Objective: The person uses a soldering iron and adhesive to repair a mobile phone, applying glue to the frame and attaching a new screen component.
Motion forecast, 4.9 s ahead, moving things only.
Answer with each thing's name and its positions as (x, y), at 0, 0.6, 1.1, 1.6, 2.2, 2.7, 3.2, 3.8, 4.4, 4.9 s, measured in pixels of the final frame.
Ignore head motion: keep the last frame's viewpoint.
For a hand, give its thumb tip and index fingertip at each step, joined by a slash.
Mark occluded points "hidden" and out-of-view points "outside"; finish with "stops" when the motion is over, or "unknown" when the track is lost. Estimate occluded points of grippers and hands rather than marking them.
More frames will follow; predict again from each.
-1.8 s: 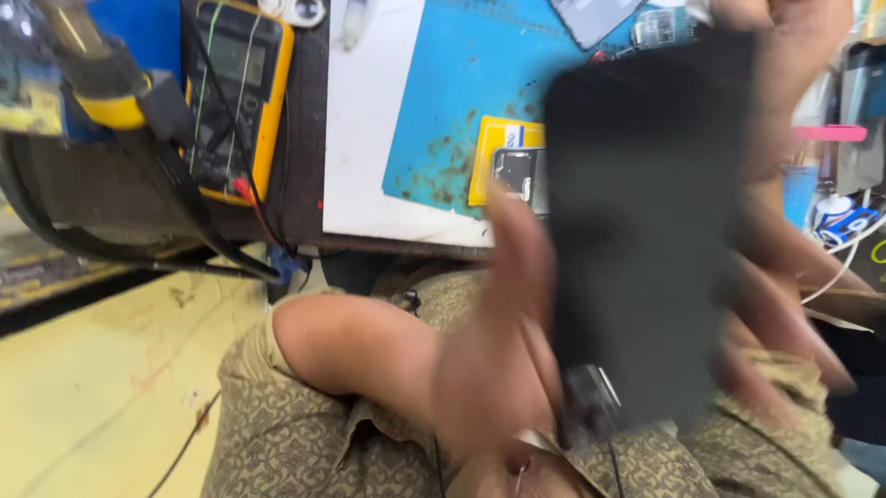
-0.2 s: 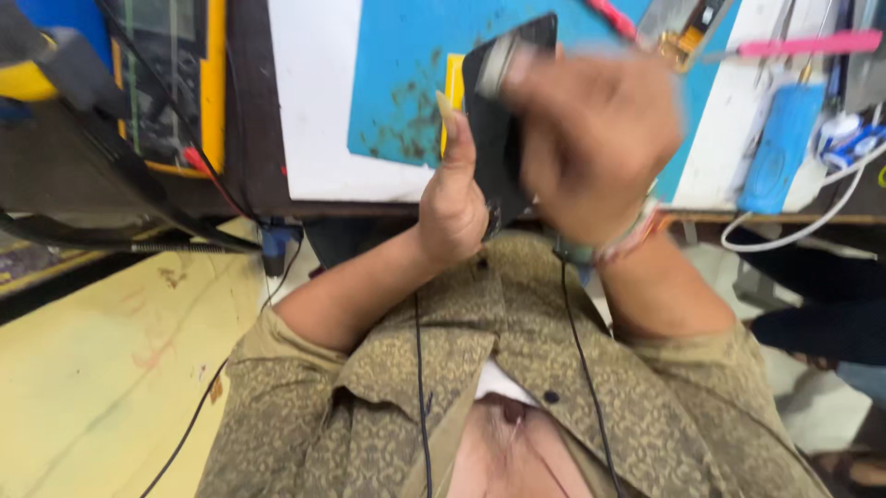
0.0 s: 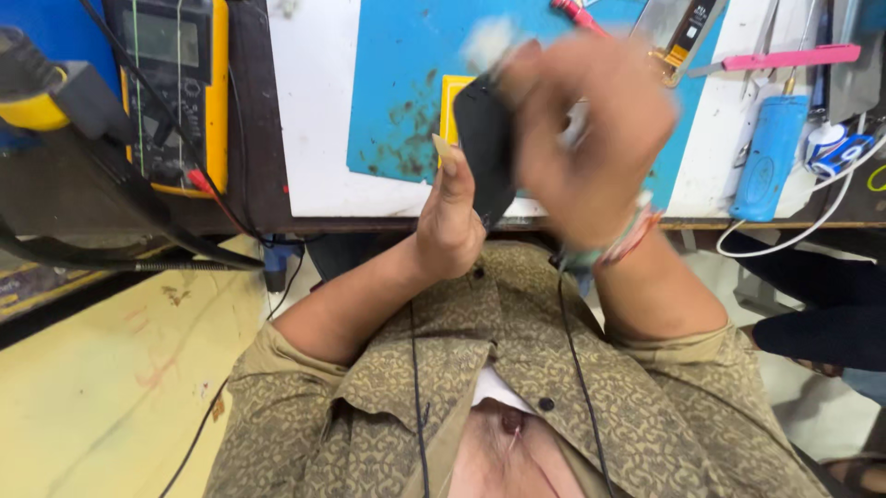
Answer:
phone back cover, blue outside and black inside: (491, 138) (412, 59) (398, 2) (371, 54) stops
crumpled white wipe: (489, 44) (653, 66) (646, 33) (639, 41) stops
blue and white glue tube: (838, 152) (838, 152) (838, 152) (838, 152) (838, 152) (826, 146) (717, 161) (518, 190) (513, 207) (523, 170)
left hand: (451, 167)/(499, 135) (439, 66)/(442, 37) (424, 53)/(425, 52) (438, 175)/(412, 156) (443, 168)/(418, 151) (433, 169)/(416, 151) (419, 163)/(407, 153) (508, 160)/(517, 148) (503, 175)/(513, 163) (514, 179)/(519, 153)
right hand: (511, 101)/(501, 97) (685, 57)/(686, 42) (680, 57)/(691, 89) (641, 128)/(669, 124) (645, 138)/(672, 135) (846, 157)/(860, 153) outside (529, 181)/(532, 156) (532, 175)/(529, 163) (547, 171)/(548, 156)

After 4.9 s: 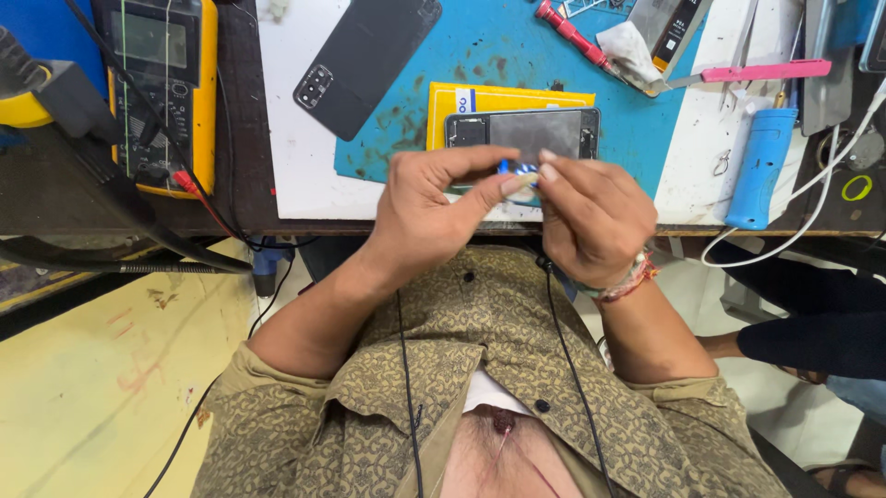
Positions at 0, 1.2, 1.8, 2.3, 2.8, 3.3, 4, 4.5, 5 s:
open phone body: (522, 137) (505, 151) (503, 145) (511, 138) stops
blue and white glue tube: (518, 174) (461, 100) (467, 92) (580, 85) (623, 139) (554, 161) (454, 129) (470, 179) (565, 170)
left hand: (508, 183)/(514, 157) (477, 191)/(450, 131) (476, 186)/(447, 132) (478, 185)/(447, 131) (478, 180)/(450, 128) (478, 184)/(446, 129) (477, 187)/(425, 122) (470, 188)/(426, 121) (474, 182)/(473, 127)
right hand: (541, 176)/(543, 161) (457, 112)/(447, 80) (466, 106)/(464, 92) (564, 92)/(569, 85) (617, 151)/(621, 135) (553, 175)/(555, 159) (458, 139)/(456, 120) (476, 191)/(476, 174) (565, 183)/(565, 171)

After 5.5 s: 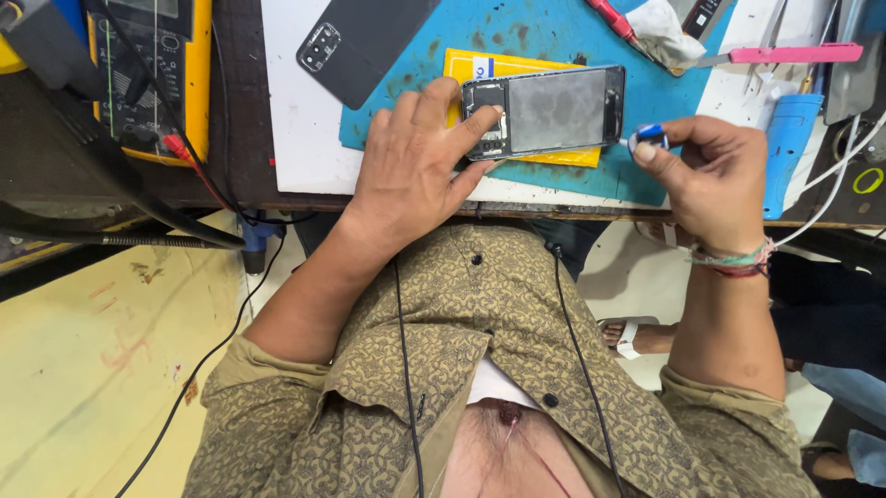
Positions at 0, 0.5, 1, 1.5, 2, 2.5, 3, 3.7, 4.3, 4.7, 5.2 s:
phone back cover, blue outside and black inside: (370, 29) (370, 29) (373, 17) (511, 161) (536, 102) (527, 100) (528, 102) (531, 111) (537, 111) stops
blue and white glue tube: (649, 137) (684, 94) (688, 112) stops
left hand: (489, 168)/(493, 111) (481, 163)/(489, 108) (363, 86)/(291, 24) (451, 189)/(440, 196) (480, 182)/(441, 123) (475, 185)/(451, 150) (475, 179)/(451, 150) (476, 162)/(461, 32) (477, 160)/(465, 42) (479, 160)/(465, 48) (477, 158)/(469, 59)
right hand: (637, 151)/(645, 136) (666, 103)/(683, 89) (691, 145)/(721, 106) (554, 221)/(576, 175) (547, 158)/(521, 111) (531, 164)/(512, 113) (522, 157)/(510, 116) (546, 151)/(541, 98) (588, 149)/(612, 101) (593, 148)/(613, 116) (613, 134)/(615, 100)

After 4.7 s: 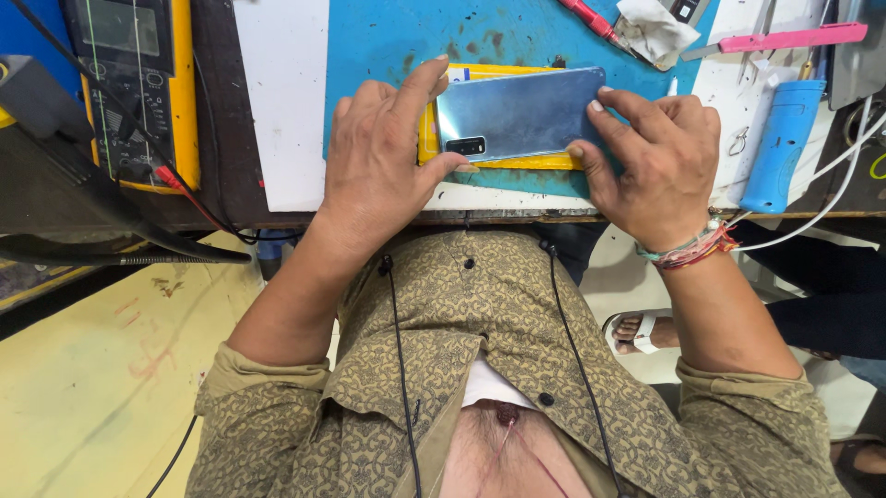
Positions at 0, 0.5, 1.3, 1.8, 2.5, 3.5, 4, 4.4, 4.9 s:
phone back cover, blue outside and black inside: (521, 115) (519, 115) (521, 114) (515, 122) (538, 91) hidden hidden hidden hidden
open phone body: (521, 120) (519, 120) (520, 119) (514, 128) (540, 109) stops
blue and white glue tube: (673, 90) (673, 90) (673, 90) (673, 90) (673, 90) (675, 103) (677, 111) stops
replacement screen with orange backing: hidden hidden hidden hidden (526, 116) (537, 114) (472, 117) (370, 141) (392, 149)
clear protective film: hidden hidden hidden hidden hidden hidden hidden (379, 143) (402, 157)
left hand: (465, 169)/(439, 62) (463, 167)/(444, 72) (466, 168)/(447, 77) (477, 194)/(457, 77) (471, 175)/(460, 77) (524, 166)/(531, 60) (497, 185)/(472, 38) (413, 196)/(363, 89) (424, 189)/(379, 109)
right hand: (579, 148)/(596, 116) (596, 134)/(595, 100) (579, 147)/(598, 104) (509, 181)/(571, 119) (558, 155)/(573, 138) (624, 97)/(663, 58) (668, 127)/(685, 108) (462, 196)/(439, 155) (434, 179)/(413, 192)

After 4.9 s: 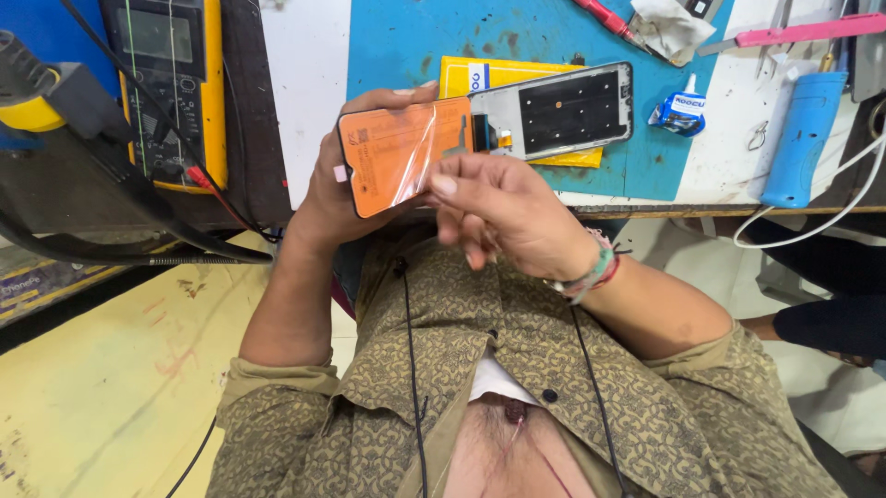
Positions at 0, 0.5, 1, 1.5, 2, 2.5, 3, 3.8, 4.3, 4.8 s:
open phone body: (551, 112) (551, 112) (551, 112) (551, 112) (551, 112) (493, 119) (543, 113) (543, 116) stops
blue and white glue tube: (680, 112) (680, 112) (680, 112) (680, 111) (596, 83) (506, 88) (492, 98) (502, 99) (549, 94) (631, 84)
left hand: (437, 191)/(394, 113) (452, 196)/(412, 96) (405, 194)/(368, 113) (324, 184)/(315, 151) (525, 228)/(522, 183) (528, 206)/(535, 153) (529, 208)/(534, 160) (530, 207)/(536, 159) (526, 206)/(540, 147) (523, 207)/(541, 148)
right hand: (446, 180)/(426, 193) (687, 96)/(659, 120) (744, 138)/(765, 128) (660, 133)/(704, 93) (631, 88)/(605, 49) (508, 105)/(507, 72) (499, 108)/(499, 86) (504, 95)/(507, 83) (552, 94)/(558, 85) (637, 94)/(638, 80)

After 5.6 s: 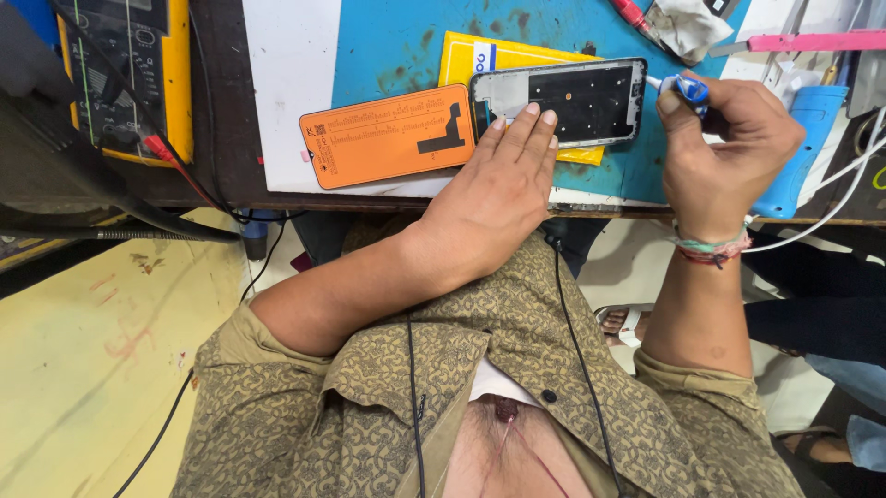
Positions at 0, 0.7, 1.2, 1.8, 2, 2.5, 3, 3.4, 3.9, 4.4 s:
open phone body: (559, 105) (558, 102) (557, 102) (554, 100) (556, 94) (556, 94) (551, 95) (552, 92) stops
blue and white glue tube: (685, 90) (681, 153) (672, 143) (645, 139) (565, 140) (512, 136) (504, 140) (504, 142) (506, 138) (515, 135)
replacement screen with orange backing: (388, 137) (388, 137) (388, 137) (388, 137) (364, 137) (395, 100) (384, 76) stops
left hand: (522, 194)/(546, 132) (535, 201)/(548, 134) (536, 208)/(547, 135) (543, 209)/(561, 128) (487, 182)/(486, 57) (426, 155)/(433, 65) (476, 179)/(488, 108) (481, 167)/(491, 115) (475, 162)/(491, 113) (471, 165)/(491, 113)
right hand: (671, 90)/(684, 76) (663, 151)/(682, 142) (653, 143)/(668, 134) (629, 152)/(643, 126) (551, 152)/(553, 128) (505, 150)/(502, 124) (499, 154)/(496, 129) (498, 154)/(497, 131) (503, 151)/(505, 134) (505, 151)/(513, 132)

